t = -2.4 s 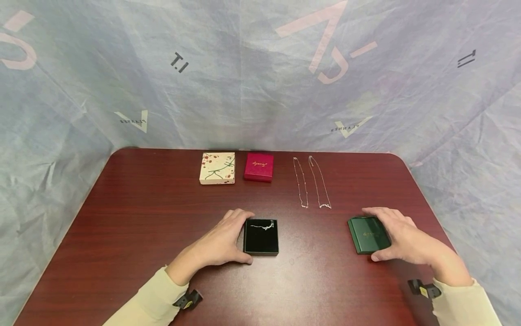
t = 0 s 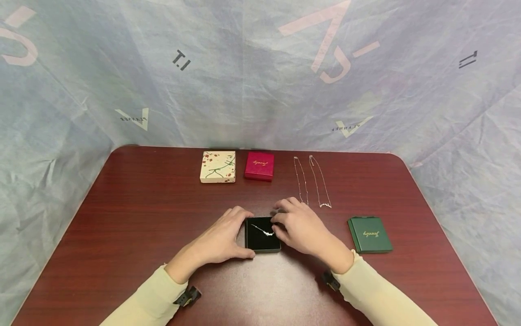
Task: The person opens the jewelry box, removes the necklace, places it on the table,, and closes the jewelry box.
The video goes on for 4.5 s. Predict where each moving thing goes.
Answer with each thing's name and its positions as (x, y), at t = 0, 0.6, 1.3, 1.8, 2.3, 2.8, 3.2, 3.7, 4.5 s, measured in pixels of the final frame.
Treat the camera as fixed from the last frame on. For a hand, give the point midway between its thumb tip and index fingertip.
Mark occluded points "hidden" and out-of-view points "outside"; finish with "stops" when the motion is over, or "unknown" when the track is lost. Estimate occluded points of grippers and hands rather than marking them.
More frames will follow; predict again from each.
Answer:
black foam jewelry box insert: (263, 234) (262, 233) (263, 233) (263, 234) (263, 233) (264, 227) (265, 224) (264, 220) (263, 217)
silver necklace with curved pendant: (264, 231) (264, 231) (264, 231) (264, 235) (265, 233) (266, 227) (267, 223) (266, 219) (266, 216)
left hand: (254, 236) (254, 236) (254, 236) (254, 236) (254, 236) (254, 238) (256, 226) (252, 215) (252, 216)
right hand: (274, 226) (275, 229) (275, 228) (276, 230) (275, 225) (277, 219) (278, 215) (278, 210) (276, 205)

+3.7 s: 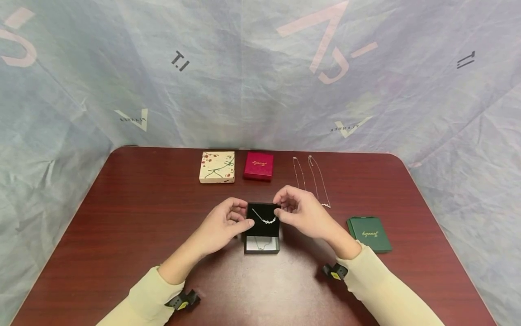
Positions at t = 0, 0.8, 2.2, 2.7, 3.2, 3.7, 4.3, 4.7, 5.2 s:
silver necklace with curved pendant: (265, 219) (264, 216) (260, 215) (260, 212) (262, 207) (260, 201) (254, 197) stops
right hand: (277, 210) (275, 205) (265, 219) (269, 214) (273, 207) (264, 199) (254, 192) stops

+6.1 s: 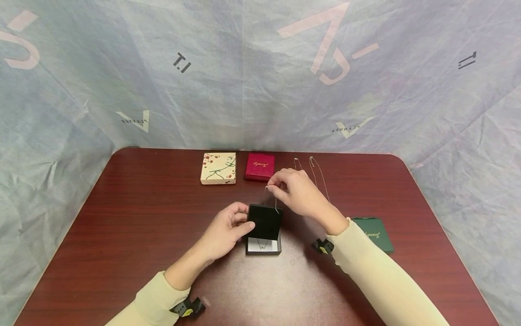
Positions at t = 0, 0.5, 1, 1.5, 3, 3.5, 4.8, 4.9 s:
silver necklace with curved pendant: (269, 197) (274, 196) (281, 196) (284, 195) (274, 196) (276, 194) (305, 185) (311, 184)
right hand: (269, 188) (276, 187) (285, 187) (290, 187) (273, 185) (276, 183) (322, 167) (328, 165)

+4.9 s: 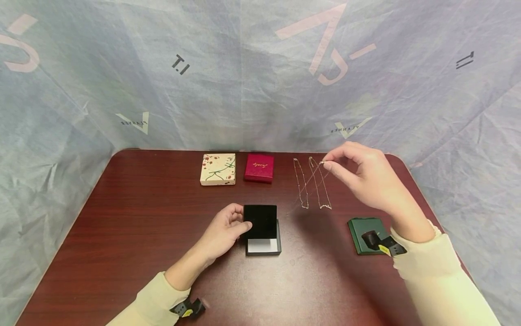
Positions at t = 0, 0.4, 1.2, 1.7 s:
silver necklace with curved pendant: (309, 184) (345, 177) (348, 163) (341, 141)
right hand: (327, 166) (356, 158) (362, 136) (356, 121)

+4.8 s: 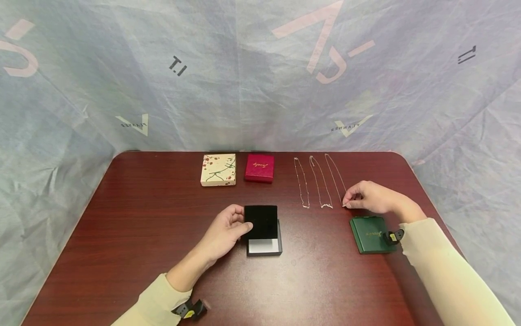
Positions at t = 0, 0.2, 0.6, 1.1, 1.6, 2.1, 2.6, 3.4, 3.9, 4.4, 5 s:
black foam jewelry box insert: (260, 222) (260, 222) (260, 222) (261, 222) (262, 221) (261, 218) (264, 218) (267, 220) (268, 221) (272, 224) (275, 230)
left hand: (250, 223) (250, 223) (250, 222) (250, 223) (250, 221) (250, 218) (253, 215) (256, 216) (253, 214) (250, 220) (251, 234)
right hand: (347, 207) (348, 208) (347, 208) (348, 203) (338, 195) (316, 200) (291, 213) (276, 220) (277, 222) (280, 226) (283, 231)

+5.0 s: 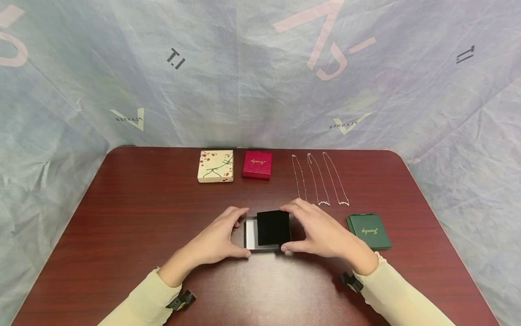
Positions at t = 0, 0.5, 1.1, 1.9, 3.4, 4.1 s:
black foam jewelry box insert: (274, 227) (274, 231) (268, 232) (261, 232) stops
right hand: (281, 228) (282, 232) (276, 234) (269, 235) stops

